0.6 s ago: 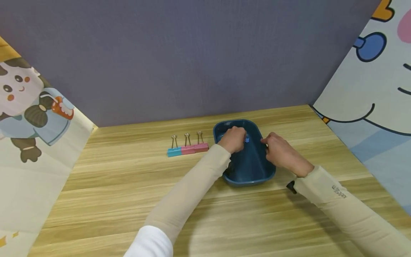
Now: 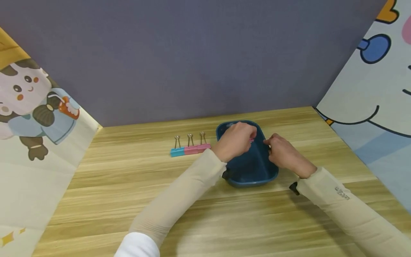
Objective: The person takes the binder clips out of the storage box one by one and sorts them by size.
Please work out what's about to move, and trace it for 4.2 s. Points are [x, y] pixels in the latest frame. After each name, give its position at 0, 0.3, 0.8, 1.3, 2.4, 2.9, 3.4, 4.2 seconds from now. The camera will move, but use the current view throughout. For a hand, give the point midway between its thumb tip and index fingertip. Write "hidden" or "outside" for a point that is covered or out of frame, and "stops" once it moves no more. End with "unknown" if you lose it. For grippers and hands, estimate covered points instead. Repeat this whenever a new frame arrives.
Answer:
small pink binder clip: hidden [243, 141] [219, 153] [199, 163] [203, 163] stops
left hand: [253, 141] [247, 143] [210, 155] [196, 164] [210, 150] [224, 138] [240, 126] [251, 129]

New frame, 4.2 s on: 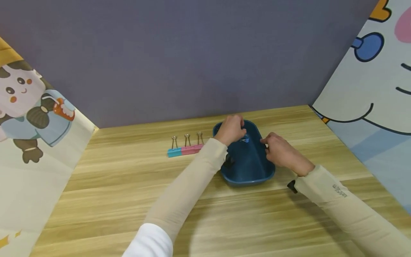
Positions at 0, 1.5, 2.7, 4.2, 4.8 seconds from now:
small blue binder clip: [247, 141] hidden [236, 132] [193, 165] [193, 166]
left hand: [247, 128] [253, 140] [242, 131] [195, 167] [196, 165]

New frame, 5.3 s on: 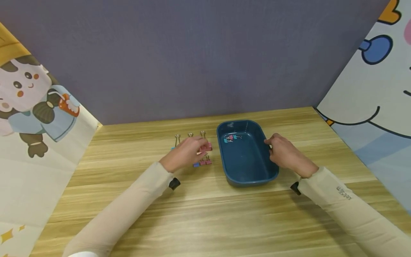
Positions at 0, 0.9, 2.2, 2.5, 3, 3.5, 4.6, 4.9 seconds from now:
small teal binder clip: [235, 137] hidden hidden hidden hidden hidden [255, 125] [248, 125]
left hand: [210, 153] [240, 131] [250, 129] [246, 134] [242, 136] [245, 139] [260, 128] [253, 127]

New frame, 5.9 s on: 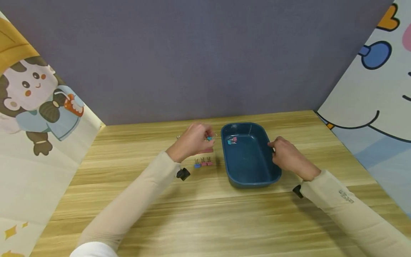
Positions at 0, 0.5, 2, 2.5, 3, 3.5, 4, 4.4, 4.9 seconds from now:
small teal binder clip: [210, 138] [195, 152] hidden [191, 166] stops
left hand: [215, 140] [200, 154] [194, 166] [198, 151] [218, 139] [234, 131] [244, 126] [245, 123] [249, 121]

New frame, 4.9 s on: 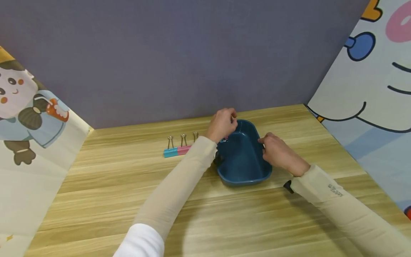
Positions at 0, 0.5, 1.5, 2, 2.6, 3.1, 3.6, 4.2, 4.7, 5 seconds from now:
small pink binder clip: hidden hidden hidden hidden [241, 132] [234, 135] [210, 142] [176, 162] [173, 167] [173, 167]
left hand: [238, 119] [232, 131] [233, 134] [237, 132] [246, 133] [238, 137] [214, 146] [180, 163] [174, 170] [176, 169]

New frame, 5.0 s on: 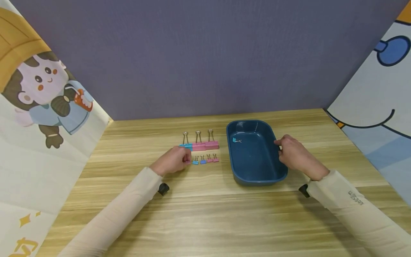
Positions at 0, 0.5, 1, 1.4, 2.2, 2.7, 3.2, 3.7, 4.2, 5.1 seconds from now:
left hand: [191, 164] [197, 152] [220, 141] [232, 134] [256, 127] [261, 123] [254, 126] [250, 135] [247, 136] [254, 136]

